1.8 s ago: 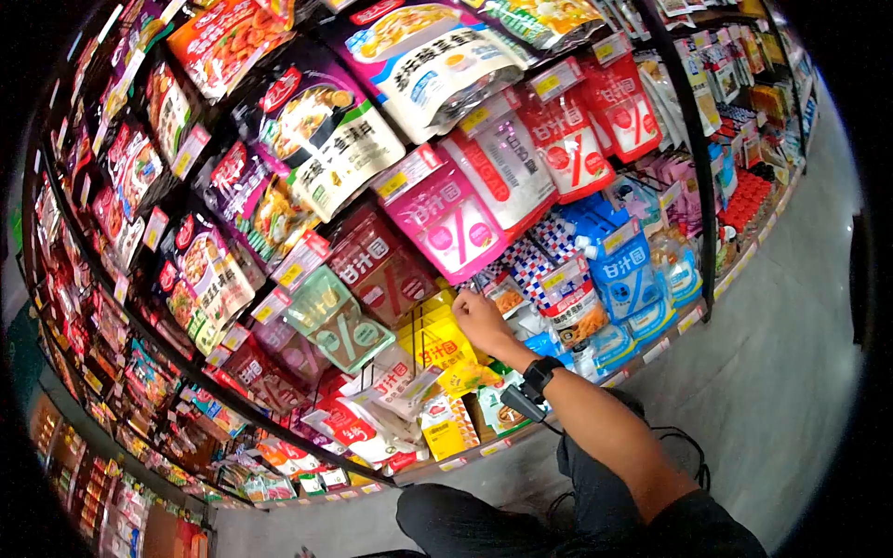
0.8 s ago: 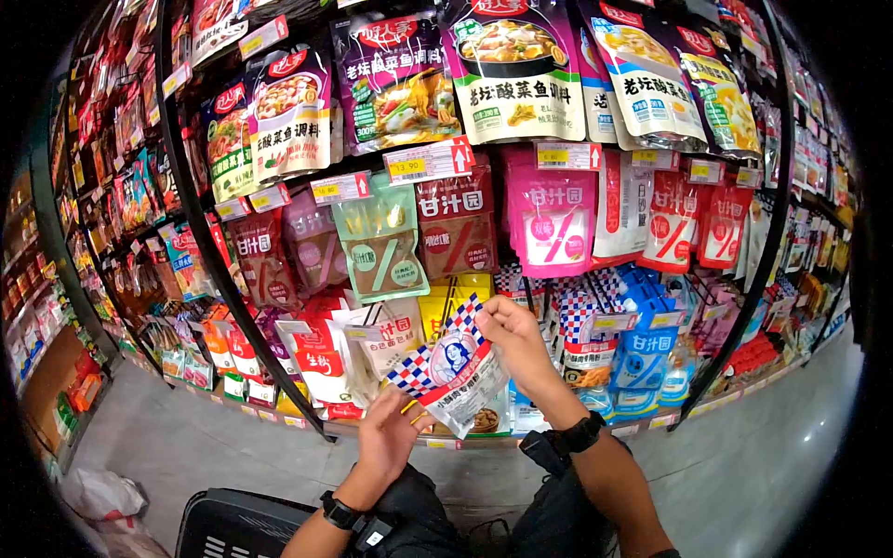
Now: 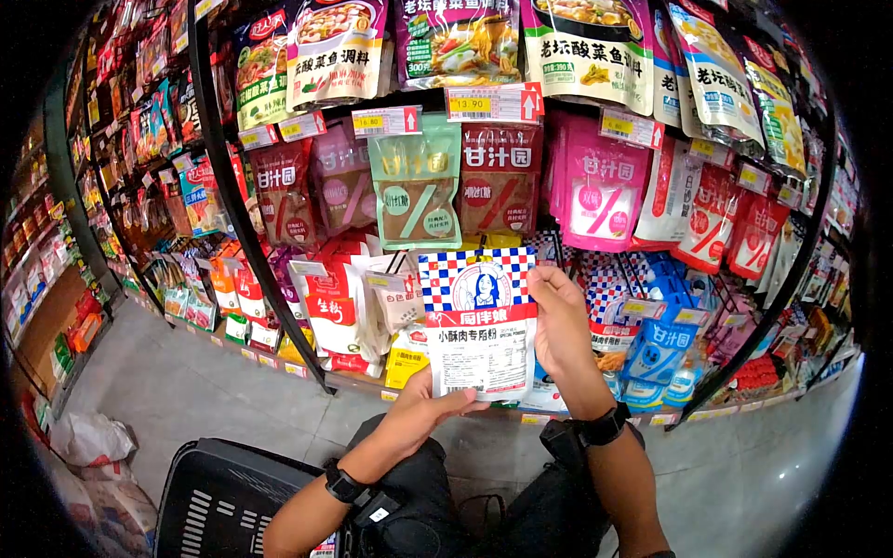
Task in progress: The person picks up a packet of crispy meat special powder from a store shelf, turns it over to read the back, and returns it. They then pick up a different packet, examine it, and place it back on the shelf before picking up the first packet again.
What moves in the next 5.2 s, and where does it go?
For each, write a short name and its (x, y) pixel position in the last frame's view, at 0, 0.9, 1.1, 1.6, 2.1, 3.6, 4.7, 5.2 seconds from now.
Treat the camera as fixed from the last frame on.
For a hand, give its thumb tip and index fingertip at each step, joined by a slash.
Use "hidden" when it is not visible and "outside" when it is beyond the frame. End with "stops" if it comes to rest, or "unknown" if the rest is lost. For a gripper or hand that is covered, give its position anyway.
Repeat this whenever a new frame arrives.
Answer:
checkered crispy meat powder packet: (479, 324) (473, 322) (469, 320) (470, 322) (468, 321) (400, 289) (493, 326) (567, 346)
left hand: (474, 387)/(478, 360) (466, 382)/(467, 362) (463, 380)/(462, 358) (461, 378)/(463, 362) (460, 377)/(459, 361) (440, 368)/(428, 325) (452, 383)/(466, 347) (469, 391)/(480, 363)
right hand: (534, 270)/(528, 271) (533, 274)/(517, 278) (533, 275)/(514, 278) (524, 277)/(507, 280) (516, 283)/(505, 283) (462, 363)/(460, 313) (529, 349)/(525, 336) (599, 355)/(598, 346)

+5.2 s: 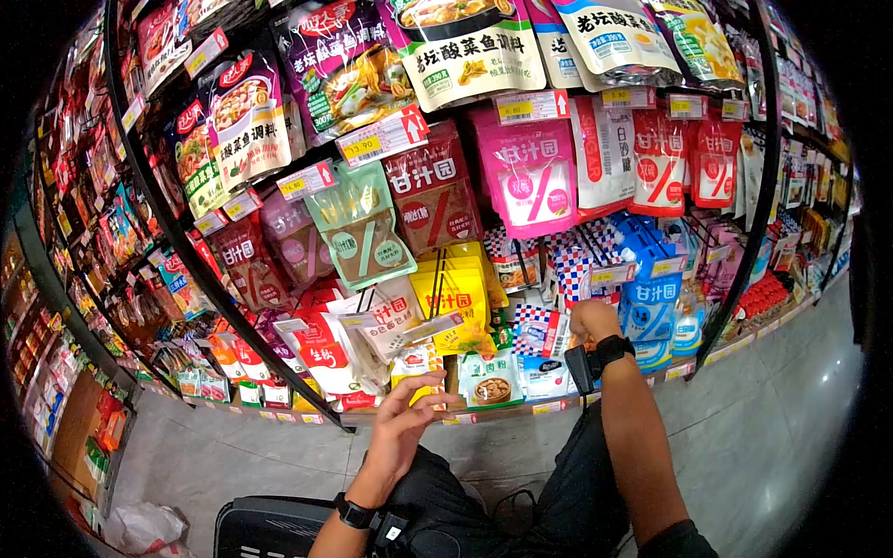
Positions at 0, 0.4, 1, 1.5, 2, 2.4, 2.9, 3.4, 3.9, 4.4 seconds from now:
checkered crispy meat powder packet: (546, 333) (557, 316) (560, 307) (544, 303) (527, 290) (524, 274) (514, 268) stops
left hand: (431, 407)/(439, 378) (458, 430)/(468, 392) (466, 436)/(477, 403) (469, 435)/(478, 406) (470, 432)/(477, 409) (471, 431)/(478, 410) (468, 431)/(476, 412) (466, 431)/(475, 412) (467, 433)/(478, 420) (465, 434)/(478, 420)
right hand: (581, 333)/(580, 324) (587, 317)/(587, 306) (584, 308)/(587, 293) (561, 298)/(566, 293) (547, 292)/(548, 289) (547, 280)/(546, 279) (546, 277)/(542, 278) (542, 272)/(537, 275) stops

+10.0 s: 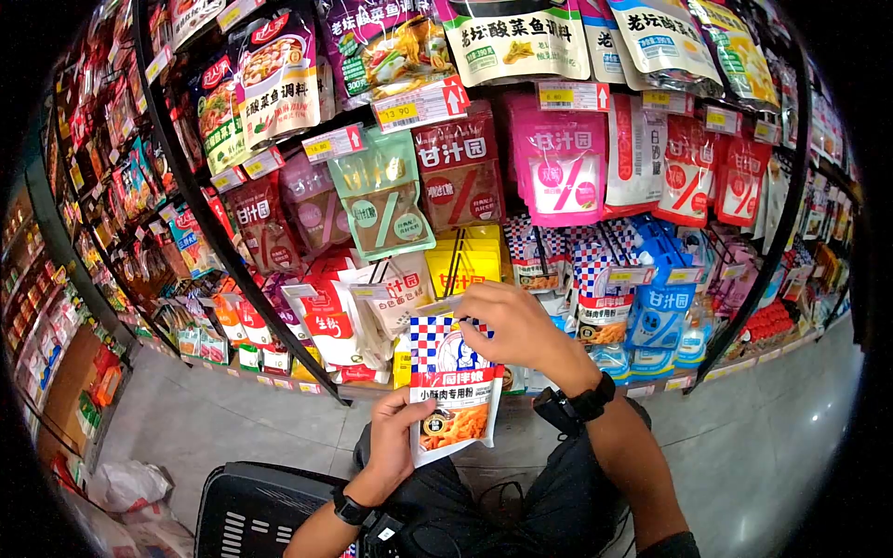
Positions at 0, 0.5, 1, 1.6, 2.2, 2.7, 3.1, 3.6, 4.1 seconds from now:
checkered crispy meat powder packet: (455, 385) (462, 401) (457, 375) (494, 355) (482, 374) (474, 380) (473, 381) (475, 382) (472, 375)
left hand: (430, 399)/(436, 392) (447, 409)/(440, 421) (451, 415)/(450, 412) (468, 433)/(456, 372) (476, 443)/(478, 419) (473, 434)/(477, 418) (472, 427)/(477, 409) (474, 427)/(484, 415) (464, 420)/(475, 424)
right hand: (467, 321)/(465, 313) (467, 350)/(443, 325) (462, 316)/(453, 304) (502, 301)/(493, 289) (486, 338)/(475, 317) (473, 340)/(468, 323) (473, 343)/(466, 328) (475, 337)/(466, 318) (475, 326)/(464, 308)

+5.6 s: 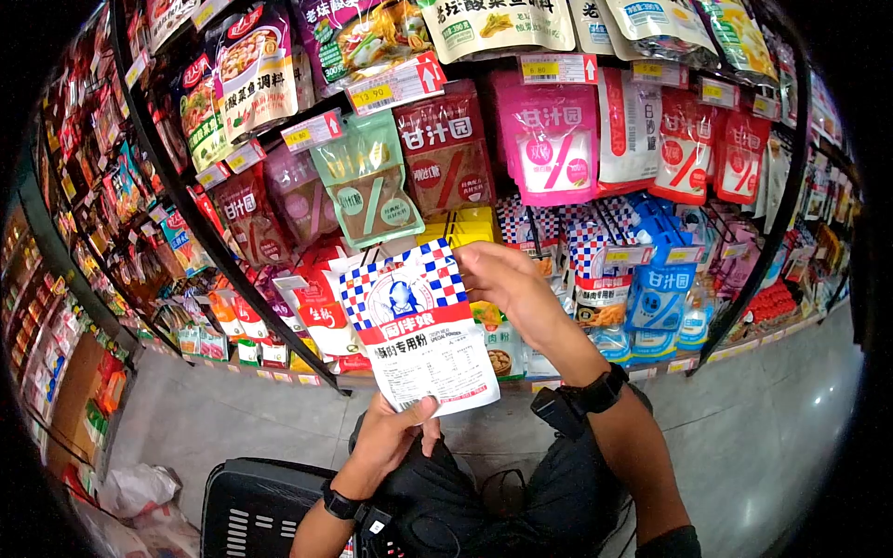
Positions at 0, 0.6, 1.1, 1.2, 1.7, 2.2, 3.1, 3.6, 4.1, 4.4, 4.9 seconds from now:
checkered crispy meat powder packet: (417, 331) (420, 332) (417, 336) (415, 337) (409, 342) (408, 341) (325, 326) (331, 327) (392, 310) (398, 324) (463, 341)
left hand: (432, 394)/(437, 389) (431, 400)/(436, 392) (438, 409)/(438, 399) (439, 410)/(438, 399) (435, 407)/(434, 399) (436, 408)/(435, 397) (381, 374)/(388, 357) (395, 385)/(390, 356) (413, 407)/(385, 335) (434, 419)/(402, 339) (457, 431)/(471, 401)
right hand: (467, 255)/(445, 259) (452, 272)/(442, 269) (448, 278)/(443, 273) (449, 280)/(446, 277) (438, 297)/(439, 295) (436, 298)/(441, 295) (416, 356)/(393, 335) (415, 365)/(388, 330) (404, 393)/(390, 322) (423, 360)/(407, 314) (500, 348)/(489, 328)

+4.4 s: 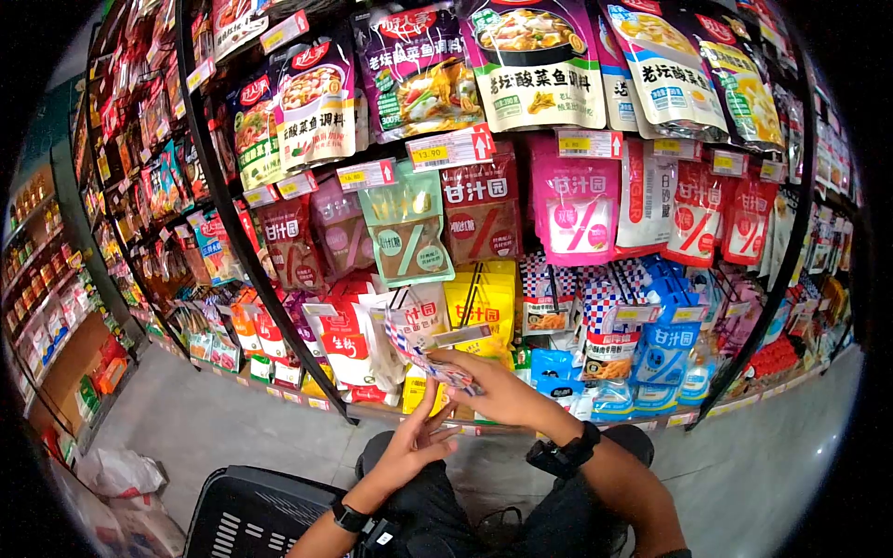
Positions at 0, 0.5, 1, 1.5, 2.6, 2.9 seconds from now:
checkered crispy meat powder packet: (430, 359) (482, 381) (565, 366) (577, 353) (563, 317) (561, 312)
left hand: (452, 445)/(431, 372) (470, 459)/(486, 433) (469, 451)/(480, 437) (470, 447)/(481, 436) (473, 449)/(486, 439) (474, 452)/(485, 443)
right hand: (449, 392)/(438, 351) (515, 390)/(506, 371) (595, 372)/(591, 361) (598, 364)/(601, 351) (587, 317)/(586, 325) (580, 320)/(578, 321)

